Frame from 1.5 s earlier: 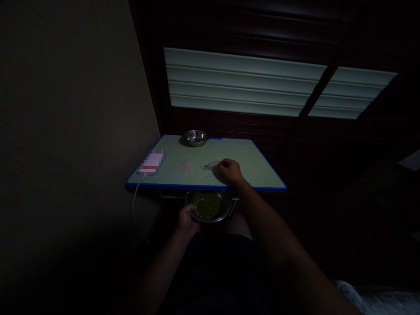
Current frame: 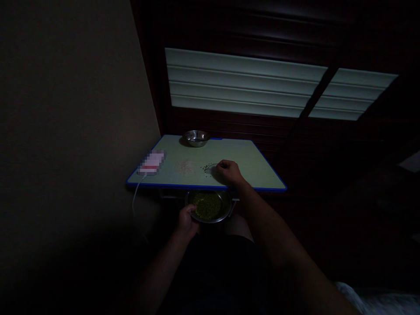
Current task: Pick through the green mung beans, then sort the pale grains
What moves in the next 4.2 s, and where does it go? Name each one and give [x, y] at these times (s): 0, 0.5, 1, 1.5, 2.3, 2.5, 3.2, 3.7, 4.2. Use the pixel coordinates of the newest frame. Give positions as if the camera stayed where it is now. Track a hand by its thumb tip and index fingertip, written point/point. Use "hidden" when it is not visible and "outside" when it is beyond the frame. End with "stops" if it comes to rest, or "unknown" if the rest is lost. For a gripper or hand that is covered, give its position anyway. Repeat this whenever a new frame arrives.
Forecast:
clear plastic scraper: [213, 167] [211, 168] [211, 169] [210, 171] [208, 177] [207, 178] [206, 179] [221, 162] [217, 167]
right hand: [217, 168]/[216, 169] [217, 167]/[216, 168] [216, 169]/[216, 171] [216, 170]/[216, 172] [215, 177]/[215, 179] [214, 179]/[215, 180] [214, 181]/[215, 182] [227, 165]/[226, 167] [221, 169]/[222, 170]

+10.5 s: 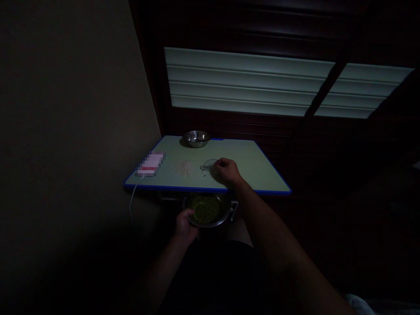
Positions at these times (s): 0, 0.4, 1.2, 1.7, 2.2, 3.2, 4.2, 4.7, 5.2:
clear plastic scraper: [210, 164] [210, 164] [208, 166] [208, 164] [208, 165] [206, 166] [206, 169] [206, 173] [204, 181]
right hand: [215, 166]/[214, 167] [215, 166]/[214, 167] [214, 167]/[214, 169] [213, 167]/[212, 168] [214, 167]/[213, 168] [212, 170]/[210, 169] [212, 171]/[212, 173] [214, 179]/[211, 171] [212, 185]/[209, 177]

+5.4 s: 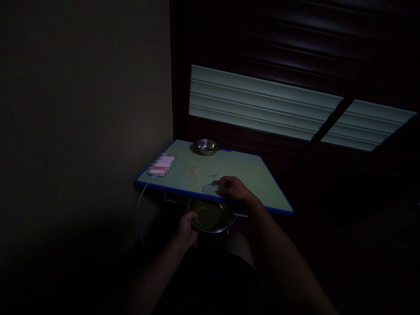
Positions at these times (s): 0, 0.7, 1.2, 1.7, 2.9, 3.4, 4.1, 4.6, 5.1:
clear plastic scraper: [210, 189] [225, 165] [225, 169] [221, 171] stops
right hand: [218, 193]/[216, 186] [228, 170]/[229, 173] [231, 174]/[228, 172] [227, 175]/[225, 174] stops

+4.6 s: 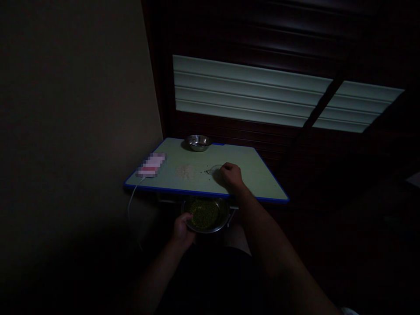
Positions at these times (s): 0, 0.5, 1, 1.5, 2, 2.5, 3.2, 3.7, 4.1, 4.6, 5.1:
clear plastic scraper: [215, 169] [216, 169] [214, 169] [213, 169] [213, 170] [216, 168] [215, 169] [211, 171] [208, 175] [203, 185] [209, 167]
right hand: [222, 170]/[220, 172] [222, 170]/[220, 172] [220, 171]/[218, 173] [220, 171]/[218, 173] [219, 171]/[217, 173] [222, 169]/[220, 171] [221, 170]/[219, 173] [217, 173]/[216, 175] [214, 175]/[215, 178] [211, 185]/[214, 188] [216, 170]/[215, 173]

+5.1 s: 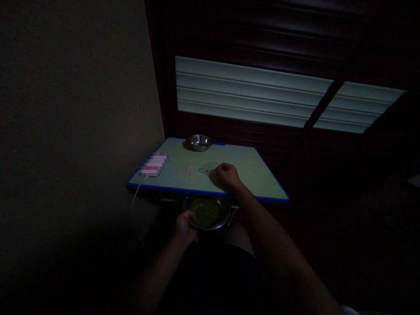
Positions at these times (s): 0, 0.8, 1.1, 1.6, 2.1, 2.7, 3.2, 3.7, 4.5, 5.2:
clear plastic scraper: [211, 166] [207, 167] [210, 171] [218, 162] [220, 166] [221, 170] [219, 173] stops
small heap of loose mung beans: [206, 171] [206, 170] [208, 175] [210, 178] stops
right hand: [217, 170]/[216, 173] [215, 168]/[211, 169] [214, 173]/[211, 173] [223, 167]/[222, 169] [224, 172]/[224, 172] [226, 172]/[226, 174] [224, 174]/[223, 176] [224, 173]/[222, 173] stops

